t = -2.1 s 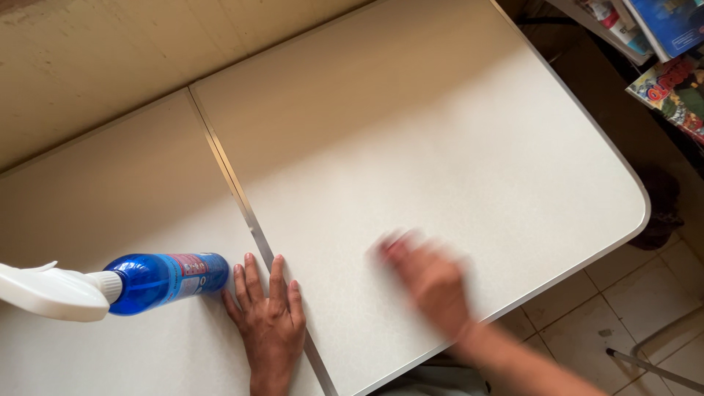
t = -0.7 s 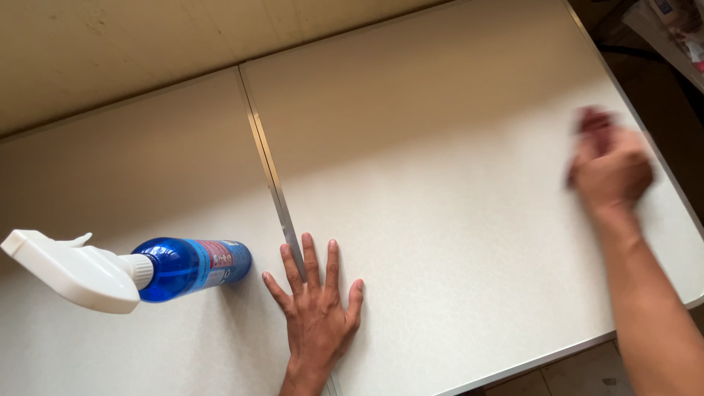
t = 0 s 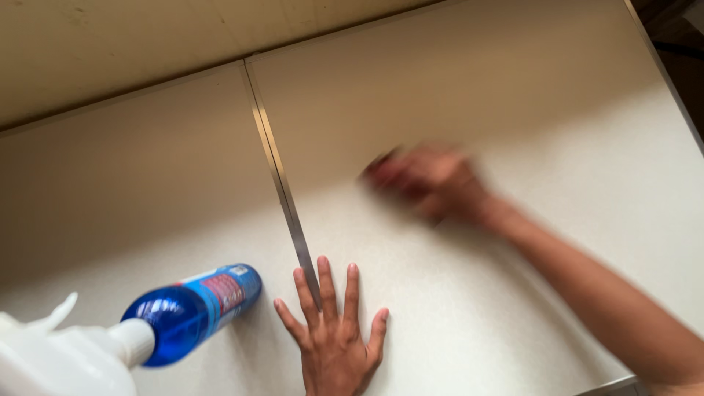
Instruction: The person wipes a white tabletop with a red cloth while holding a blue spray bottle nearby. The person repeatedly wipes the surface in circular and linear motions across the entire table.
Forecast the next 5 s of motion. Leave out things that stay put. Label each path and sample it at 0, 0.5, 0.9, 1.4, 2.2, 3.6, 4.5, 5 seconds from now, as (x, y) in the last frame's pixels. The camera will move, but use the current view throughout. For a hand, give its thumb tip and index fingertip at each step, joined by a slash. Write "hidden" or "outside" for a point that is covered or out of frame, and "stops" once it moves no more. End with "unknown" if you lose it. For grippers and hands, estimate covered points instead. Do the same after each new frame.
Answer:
dark red cloth: (392, 176) (503, 9) (271, 134) (606, 22) (652, 108) (455, 356) (461, 310) (585, 219)
left hand: (383, 311)/(350, 267) (386, 314)/(353, 269) (387, 315)/(355, 273) (385, 313)/(353, 270) (381, 310)/(350, 267) (361, 305)/(349, 269) stops
right hand: (398, 185)/(381, 174) (443, 42)/(447, 24) (275, 115)/(268, 98) (573, 10)/outside (626, 103)/(637, 115) (452, 361)/(453, 341) (462, 316)/(462, 302) (574, 221)/(577, 213)

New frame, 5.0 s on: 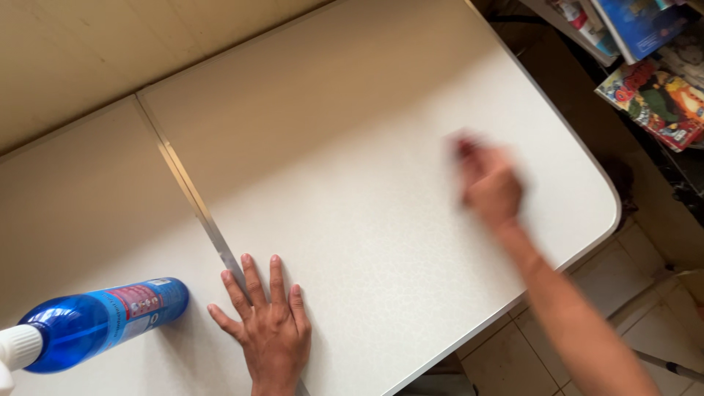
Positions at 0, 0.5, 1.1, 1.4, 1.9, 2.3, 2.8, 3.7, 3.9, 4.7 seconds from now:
dark red cloth: (470, 161) (420, 205) (319, 316) (506, 189) (338, 318) (437, 162) (309, 201) (173, 95) (215, 195) (276, 267)
left hand: (295, 289)/(275, 260) (291, 291)/(277, 261) (291, 291)/(275, 260) (289, 293)/(274, 263) (285, 295)/(269, 262) (264, 309)/(243, 274) (250, 320)/(228, 284) (249, 320)/(229, 282) (252, 320)/(227, 282) (251, 315)/(223, 278)
right hand: (461, 164)/(464, 157) (416, 207)/(417, 194) (322, 318)/(322, 297) (484, 196)/(505, 188) (345, 321)/(348, 302) (420, 167)/(435, 159) (313, 210)/(303, 202) (176, 129)/(170, 125) (215, 211)/(216, 208) (280, 271)/(261, 250)

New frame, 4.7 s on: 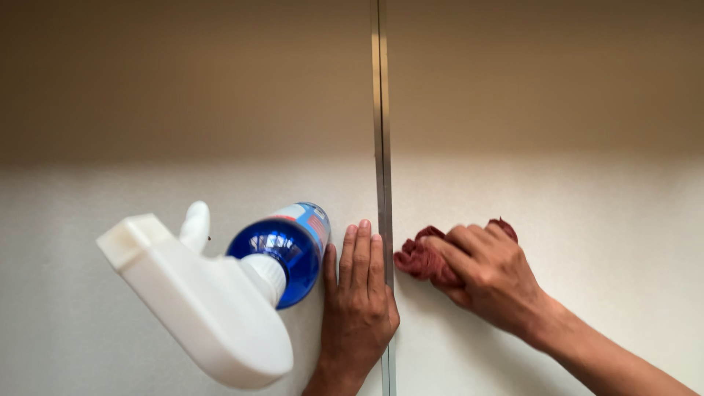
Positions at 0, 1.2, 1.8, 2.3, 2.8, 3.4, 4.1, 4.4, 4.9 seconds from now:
dark red cloth: (431, 260) (417, 96) (412, 210) (419, 168) (444, 218) (509, 389) (522, 372) (529, 364) (664, 320)
right hand: (429, 264)/(428, 235) (410, 104)/(420, 96) (418, 204)/(404, 192) (408, 174)/(408, 171) (436, 217)/(443, 214) (513, 391)/(502, 367) unknown

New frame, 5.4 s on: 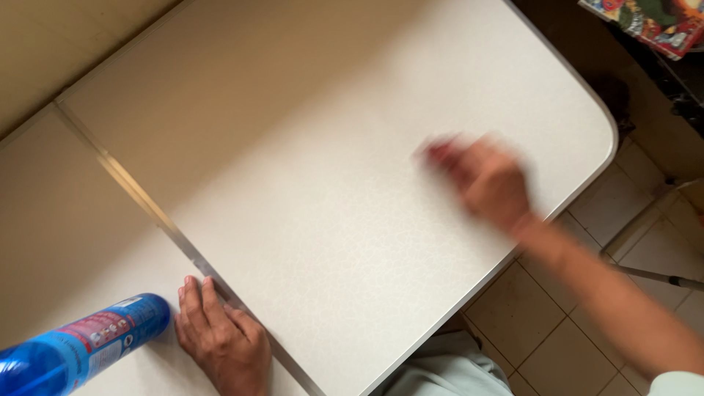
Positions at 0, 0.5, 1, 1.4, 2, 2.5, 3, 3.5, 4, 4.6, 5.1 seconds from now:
dark red cloth: (450, 161) (353, 264) (476, 81) (278, 323) (469, 36) (232, 238) outside (222, 199) outside outside outside
left hand: (228, 307)/(206, 280) (228, 306)/(207, 277) (228, 313)/(205, 282) (234, 308)/(207, 278) (234, 314)/(208, 282) (234, 308)/(208, 281) (242, 313)/(215, 283) (245, 315)/(220, 292) (247, 315)/(223, 291) (248, 316)/(226, 290) (241, 314)/(214, 285)
right hand: (436, 167)/(441, 156) (348, 270)/(350, 253) (451, 81)/(461, 79) (283, 304)/(288, 291) (453, 38)/(469, 46) (253, 235)/(232, 217) outside (233, 190)/(211, 181) outside (252, 13)/outside (248, 2)/outside

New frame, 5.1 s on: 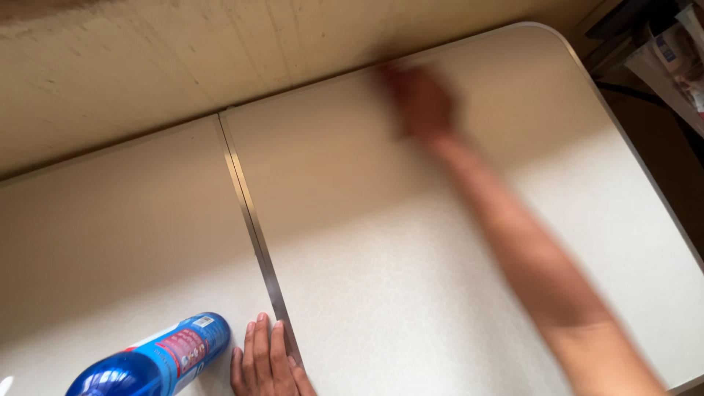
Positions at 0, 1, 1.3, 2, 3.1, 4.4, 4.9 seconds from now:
dark red cloth: (397, 85) (404, 164) (284, 262) (451, 283) outside (690, 290) outside
left hand: (290, 361)/(276, 325) (292, 357)/(275, 319) (288, 360)/(273, 325) (289, 355)/(274, 322) (308, 347)/(279, 319) stops
right hand: (393, 87)/(404, 74) (401, 158)/(406, 153) (297, 273)/(287, 248) (453, 290)/(462, 292) outside (653, 283)/(677, 297) outside

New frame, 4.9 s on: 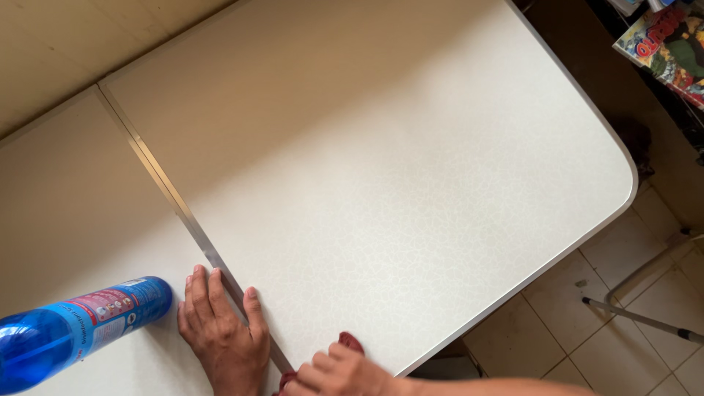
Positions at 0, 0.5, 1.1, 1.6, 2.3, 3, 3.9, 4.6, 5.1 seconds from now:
dark red cloth: (319, 367) (524, 114) (366, 150) (360, 158) (506, 59) (364, 129) (250, 237) (360, 335) (227, 46)
right hand: (293, 392)/(299, 374) (501, 114)/(513, 124) (364, 154)/(368, 142) (358, 156)/(377, 165) (489, 62)/(503, 72) (365, 133)/(367, 127) (249, 238)/(236, 233) (366, 312)/(346, 318) (213, 71)/(230, 83)

